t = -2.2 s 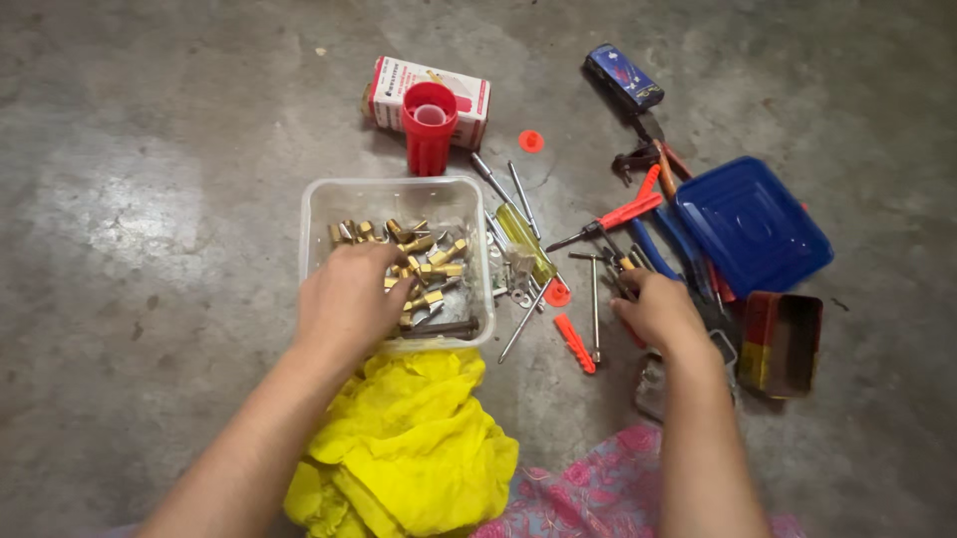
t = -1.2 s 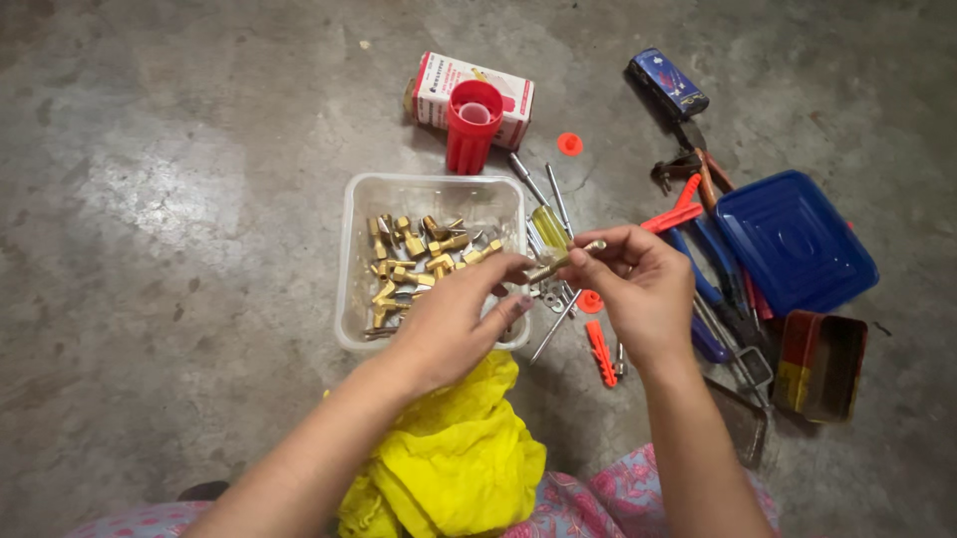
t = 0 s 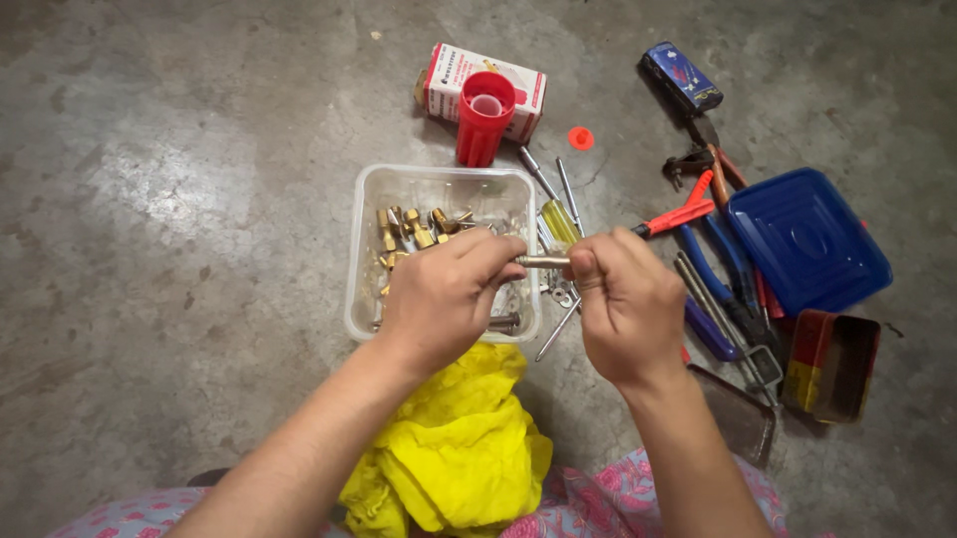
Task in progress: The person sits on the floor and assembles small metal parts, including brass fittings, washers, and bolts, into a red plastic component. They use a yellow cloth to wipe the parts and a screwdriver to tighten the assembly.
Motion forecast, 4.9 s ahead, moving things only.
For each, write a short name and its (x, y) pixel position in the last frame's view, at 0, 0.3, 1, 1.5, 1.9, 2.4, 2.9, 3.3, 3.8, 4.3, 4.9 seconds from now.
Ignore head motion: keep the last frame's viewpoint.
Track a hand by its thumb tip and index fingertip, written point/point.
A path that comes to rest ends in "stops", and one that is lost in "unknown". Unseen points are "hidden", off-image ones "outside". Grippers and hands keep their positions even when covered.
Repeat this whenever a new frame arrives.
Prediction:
metal rod bit: (544, 262) (540, 264) (444, 254) (462, 238) stops
metal rod bit: (700, 291) (700, 291) (700, 291) (700, 291) (700, 291) (700, 291) (676, 272) (679, 269) (675, 262) (494, 270) (517, 289)
left hand: (523, 267)/(520, 249) (519, 268)/(517, 251) (402, 255)/(411, 236) (412, 270)/(421, 222) (416, 281)/(430, 231) (431, 273)/(445, 217) (439, 272)/(444, 217) (446, 273)/(446, 217) (445, 260)/(452, 203) (507, 280)/(511, 243) (517, 298)/(504, 304)
right hand: (575, 244)/(574, 259) (571, 246)/(569, 274) (593, 244)/(593, 221) (603, 244)/(606, 227) (710, 229)/(713, 210) (699, 305)/(700, 290) (693, 301)/(703, 297) (681, 285)/(698, 289) (701, 254)/(697, 247) (519, 256)/(511, 253) (535, 257)/(566, 286)

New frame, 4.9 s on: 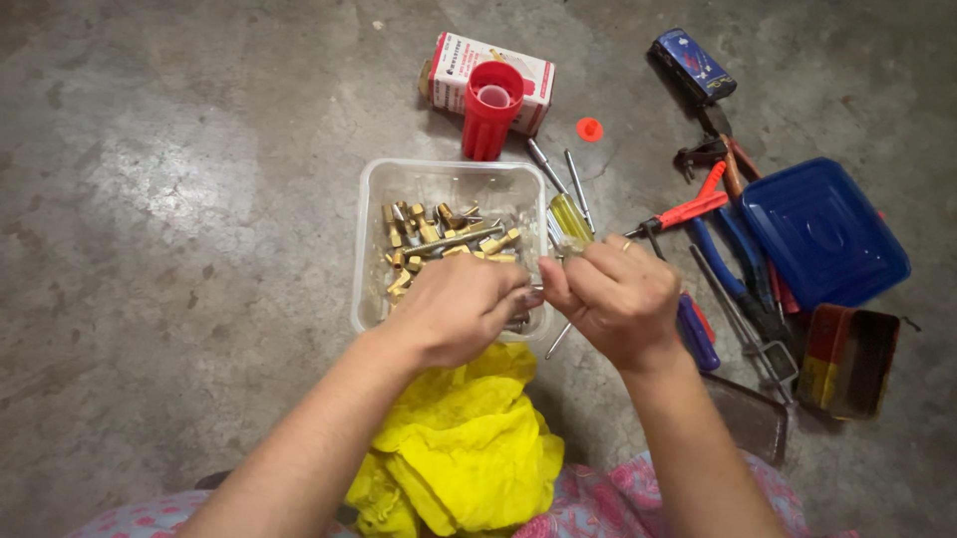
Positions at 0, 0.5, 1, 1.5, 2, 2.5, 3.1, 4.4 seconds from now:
metal rod bit: (537, 287) (540, 276) (457, 250) (468, 242) stops
orange wall plug: (622, 347) (622, 347) (622, 347) (622, 347) (622, 347) (623, 344) (586, 279) (453, 289)
left hand: (529, 295)/(514, 301) (538, 283)/(508, 274) (422, 258)/(423, 247) (427, 254)/(435, 223) (429, 262)/(443, 234) (434, 272)/(449, 240) (493, 232)/(499, 210) (430, 263)/(437, 241)
right hand: (547, 254)/(578, 283) (553, 243)/(568, 295) (588, 229)/(574, 235) (586, 234)/(576, 234) (659, 229)/(660, 223) (626, 324)/(645, 313) (620, 258)/(625, 270) (679, 213)/(684, 199)

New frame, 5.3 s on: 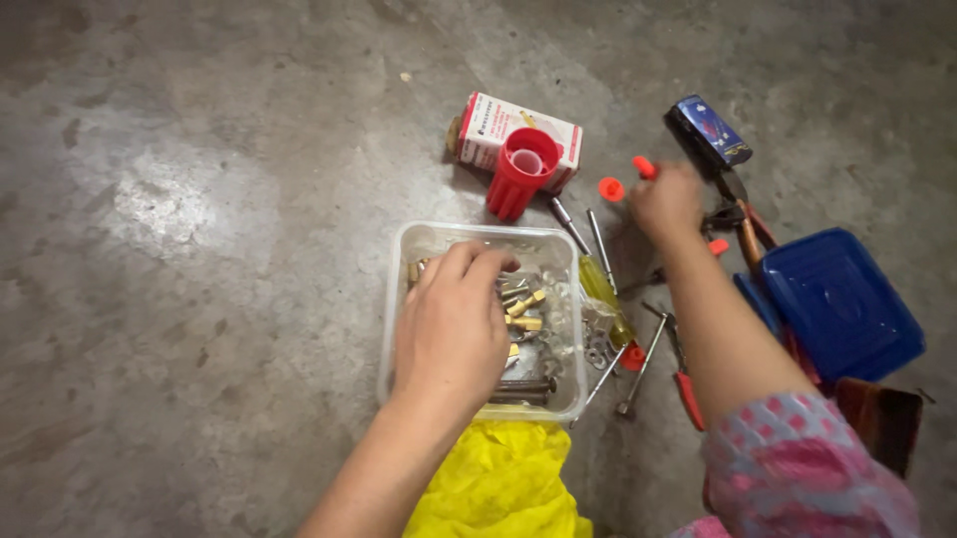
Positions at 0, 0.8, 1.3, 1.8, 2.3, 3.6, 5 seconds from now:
orange wall plug: (646, 167) (515, 388) (487, 366) hidden hidden (502, 364) (502, 364)
orange round cap: (610, 190) (519, 375) (535, 381) (566, 391) stops
left hand: (492, 286)/(511, 261) (468, 281)/(482, 252) (476, 279)/(487, 256) (467, 295)/(484, 278) (452, 340)/(455, 337) (441, 356)/(442, 340) (476, 332)/(484, 329)
right hand: (646, 184)/(651, 168) (540, 370)/(523, 364) (508, 381)/(486, 329) (634, 359)/(637, 340) (649, 364)/(656, 345) (563, 363)/(561, 342) (676, 360)/(683, 325)

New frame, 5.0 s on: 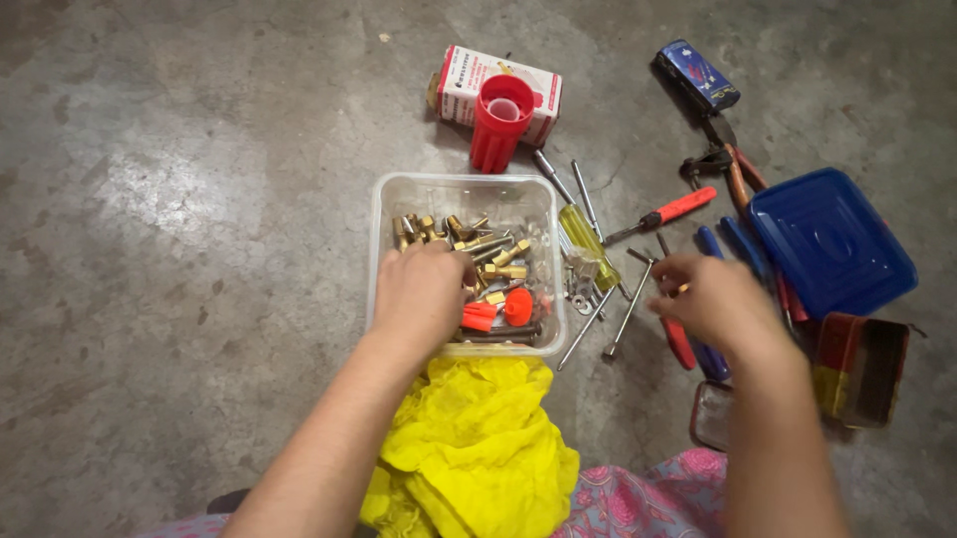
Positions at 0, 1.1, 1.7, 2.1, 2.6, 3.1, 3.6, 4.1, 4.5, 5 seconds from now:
clear plastic container: (468, 263) (468, 263) (468, 263) (468, 263) (471, 270) (428, 262) (392, 253) (403, 270) stops
yellow cloth: (471, 448) (471, 448) (471, 448) (471, 448) (471, 448) (471, 448) (471, 448) (471, 448) (466, 433) (653, 377)
yellow-handled screwdriver: (589, 247) (614, 230) (628, 235) (623, 233) (617, 219) stops
left hand: (458, 285)/(466, 281) (474, 283)/(475, 269) (473, 280)/(474, 266) (474, 259)/(474, 233) (474, 234)/(459, 194) (473, 234)/(463, 194) (471, 239)/(467, 200) (471, 240)/(465, 202) (466, 235)/(463, 195) (489, 240)/(496, 208)
right hand: (651, 306)/(658, 274) (632, 244)/(659, 233) (629, 232)/(656, 214) (618, 234)/(652, 185) (523, 300)/(569, 236) (483, 337)/(534, 236) (477, 326)/(497, 243) (493, 291)/(501, 233) (499, 406)/(501, 381) (916, 261)/(876, 250)

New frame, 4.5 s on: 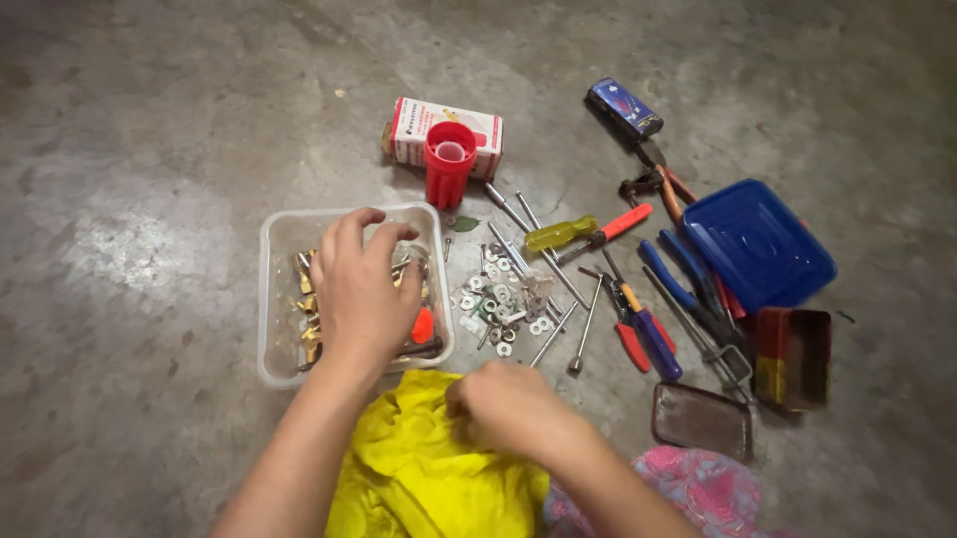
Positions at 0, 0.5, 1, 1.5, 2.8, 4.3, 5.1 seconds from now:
yellow cloth: (434, 460) (621, 403) outside outside (618, 427) (590, 397) (602, 385)
red ribbed plastic holder: (447, 164) (447, 164) (463, 176) (559, 277) (523, 253) (516, 238) (479, 269)
left hand: (415, 269)/(407, 232) (436, 271)/(438, 242) (451, 155)/(453, 142) (570, 251)/(582, 239) (461, 228)/(456, 218) (445, 224)/(444, 228) (403, 234)/(444, 221)
right hand: (462, 430)/(465, 405) (810, 257)/(777, 251) outside (594, 353)/(675, 275) (588, 287)/(646, 209) (630, 250)/(627, 220) (643, 237)/(628, 208)

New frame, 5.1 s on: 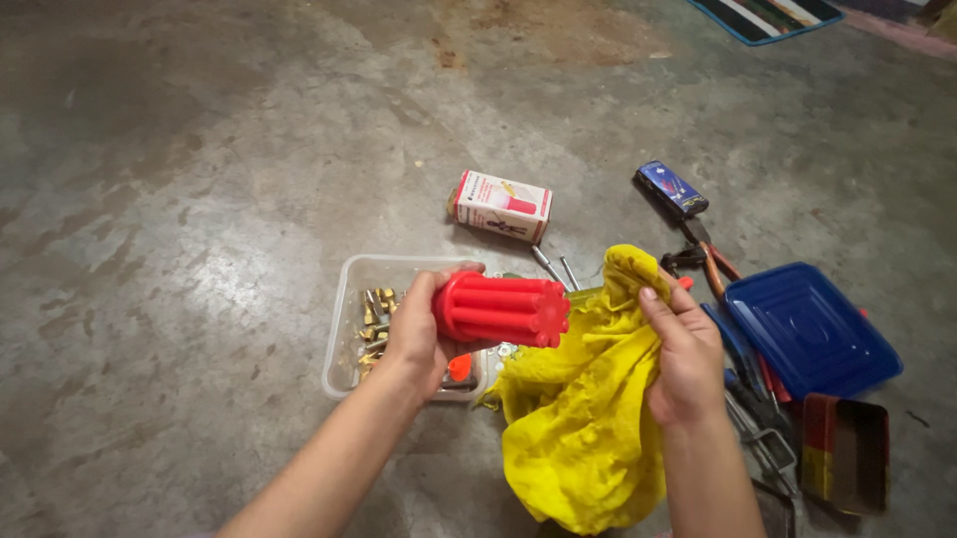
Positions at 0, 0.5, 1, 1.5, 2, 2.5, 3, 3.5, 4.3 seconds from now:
yellow cloth: (586, 407) (533, 415) (550, 407) (557, 407) (531, 413) (542, 413) (553, 412) (540, 427) (551, 423)
red ribbed plastic holder: (502, 309) (479, 298) (461, 274) (480, 285) (495, 310) (498, 306) (531, 294) (522, 304) (525, 303)
left hand: (441, 275)/(477, 268) (421, 277)/(447, 271) (398, 268)/(428, 262) (430, 266)/(428, 265) (494, 294)/(482, 273) (504, 300)/(483, 261) (502, 290)/(496, 238) (532, 342)/(518, 255) (523, 350)/(507, 245)
right hand: (647, 291)/(634, 265) (537, 332)/(545, 298) (605, 314)/(591, 284) (607, 310)/(605, 276) (539, 336)/(542, 297) (560, 338)/(565, 303) (604, 322)/(616, 294) (558, 323)/(562, 297) (641, 304)/(651, 284)

